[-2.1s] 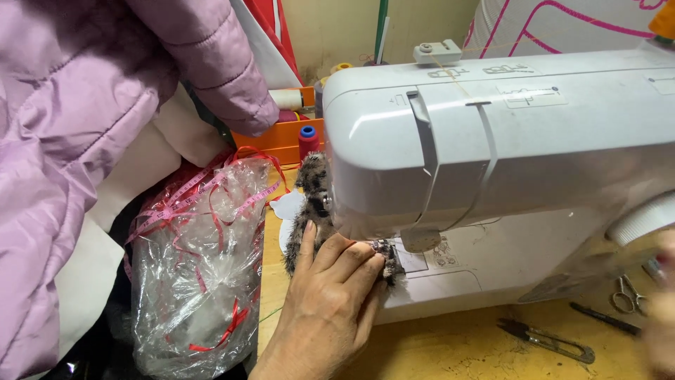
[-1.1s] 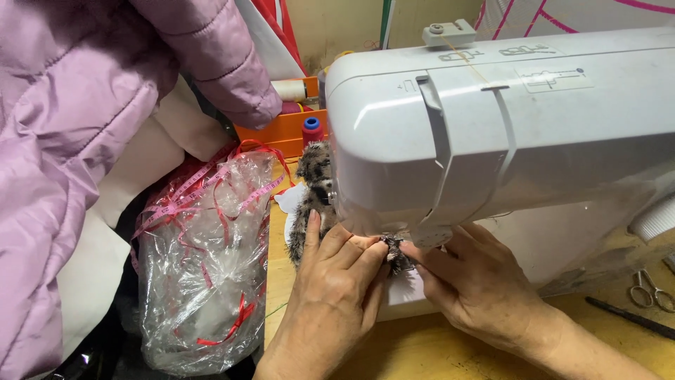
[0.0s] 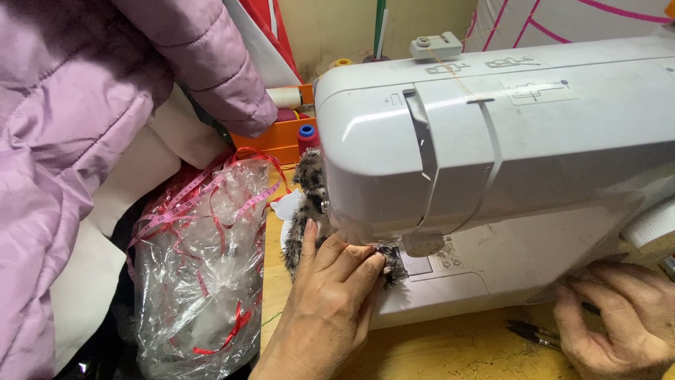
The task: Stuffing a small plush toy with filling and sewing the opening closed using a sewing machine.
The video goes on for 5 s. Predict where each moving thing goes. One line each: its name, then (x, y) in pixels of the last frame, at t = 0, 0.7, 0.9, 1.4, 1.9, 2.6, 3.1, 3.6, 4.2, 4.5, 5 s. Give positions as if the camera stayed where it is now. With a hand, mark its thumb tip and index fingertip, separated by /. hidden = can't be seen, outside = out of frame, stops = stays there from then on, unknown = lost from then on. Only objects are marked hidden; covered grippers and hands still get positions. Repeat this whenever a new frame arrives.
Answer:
leopard-print plush toy: (312, 211) (312, 214) (312, 212) (311, 209) (312, 206) (313, 208) (310, 210) (307, 207) (305, 205) (304, 203) (300, 199)
left hand: (377, 280)/(384, 261) (361, 278)/(377, 270) (369, 276)/(376, 275) (373, 272)/(371, 276) (369, 276)/(381, 263) (372, 262)/(380, 268) (372, 271)/(374, 271) (372, 272)/(375, 260) (369, 254)/(367, 258) (366, 260)/(369, 255) (353, 247)/(360, 245)
right hand: (564, 279)/(572, 281) (416, 307)/(410, 270) (400, 296)/(387, 265) (397, 288)/(387, 263) (406, 279)/(403, 265) (398, 287)/(392, 271) (386, 302)/(389, 272) (382, 306)/(387, 262) (378, 305)/(387, 261) stops

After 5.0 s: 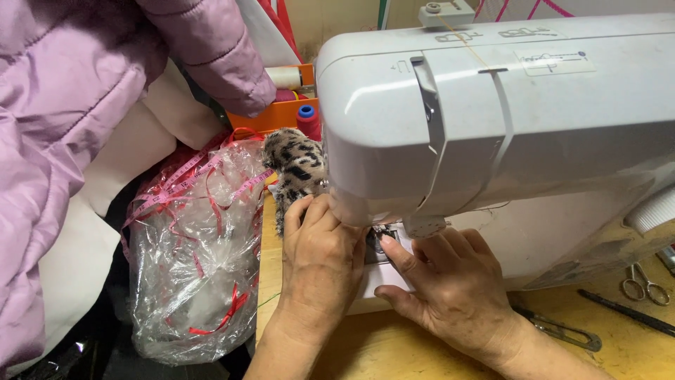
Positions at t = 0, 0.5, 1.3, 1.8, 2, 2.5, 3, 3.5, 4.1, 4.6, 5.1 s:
left hand: (353, 228)/(361, 226) (351, 228)/(353, 225) (353, 223)/(354, 226) (351, 224)/(360, 225) (351, 224)/(357, 222) (353, 223)/(358, 221) (356, 226)/(362, 218) (352, 224)/(356, 214) (350, 222)/(353, 222) (354, 232)/(357, 206) (354, 228)/(359, 202)
right hand: (376, 289)/(388, 242) (553, 283)/(571, 271) (572, 272)/(578, 266) (567, 281)/(583, 266) (582, 281)/(609, 255) (578, 274)/(599, 253) (582, 272)/(598, 253) (564, 285)/(607, 261) (513, 313)/(512, 305) (449, 204)/(433, 196) (441, 196)/(435, 198)

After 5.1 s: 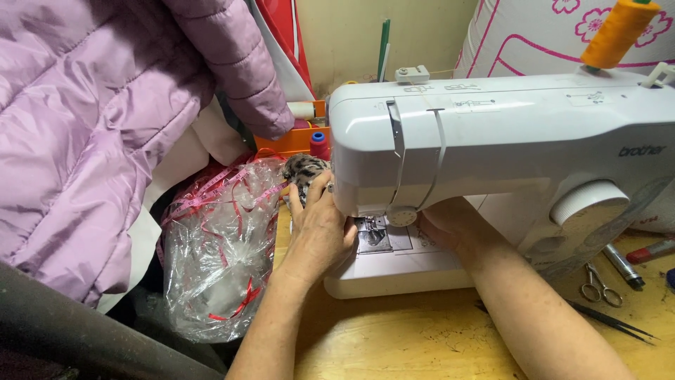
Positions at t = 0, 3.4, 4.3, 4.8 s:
leopard-print plush toy: (307, 177) (286, 335) (282, 353) (279, 352)
black thread snips: (504, 312) (504, 312) (416, 343) (394, 348)
left hand: (351, 224)/(354, 204) (355, 359)/(370, 349) (360, 377)/(382, 315) (360, 372)/(387, 320)

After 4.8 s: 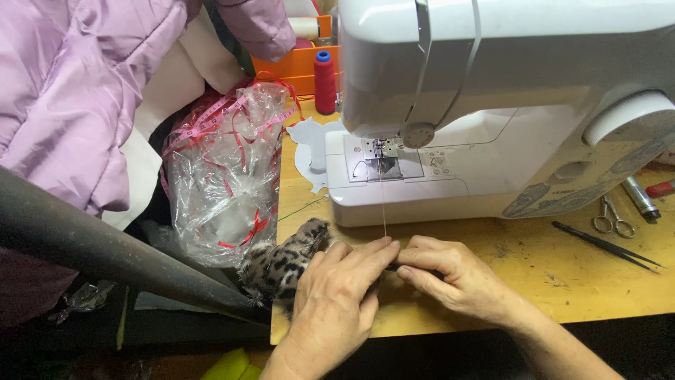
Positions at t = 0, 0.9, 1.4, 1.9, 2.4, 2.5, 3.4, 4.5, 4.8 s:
leopard-print plush toy: (287, 269) (297, 266) (348, 284) (338, 297) (360, 322) (353, 328) (422, 265) (470, 258) (455, 263)
black thread snips: (401, 268) (418, 262) (490, 254) (490, 254) (490, 254) (490, 254) hidden hidden hidden
left hand: (367, 289)/(396, 241) (373, 295)/(403, 244) (423, 350)/(437, 333) (339, 350)/(319, 292) (343, 365)/(341, 348) (346, 375)/(346, 354) (390, 264)/(350, 207) (442, 285)/(389, 200) (407, 248)/(407, 239)
right hand: (401, 271)/(400, 280) (417, 264)/(401, 259) (421, 267)/(410, 242) (398, 296)/(385, 270) (395, 368)/(390, 337) outside/(388, 323) (461, 306)/(476, 209) (497, 283)/(505, 232) (484, 284)/(496, 239)

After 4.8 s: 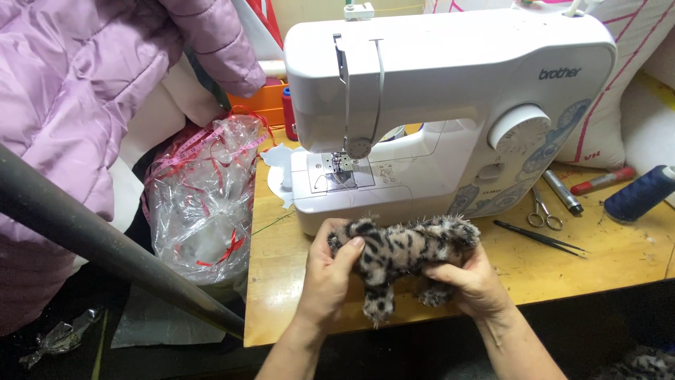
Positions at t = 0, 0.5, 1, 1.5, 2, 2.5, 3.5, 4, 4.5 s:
left hand: (357, 240)/(357, 232) (354, 220)/(361, 224) (346, 242)/(341, 216) (353, 236)/(347, 212) (360, 235)/(348, 210) (351, 249)/(345, 207) (334, 228)/(345, 221) (361, 262)/(357, 214) (357, 261)/(363, 219)
right hand: (432, 273)/(441, 234) (423, 271)/(429, 234) (428, 262)/(437, 228) (428, 264)/(437, 228) (427, 267)/(435, 233) (429, 265)/(438, 231) (443, 212)/(434, 220) (442, 212)/(443, 219) (444, 211)/(435, 225)

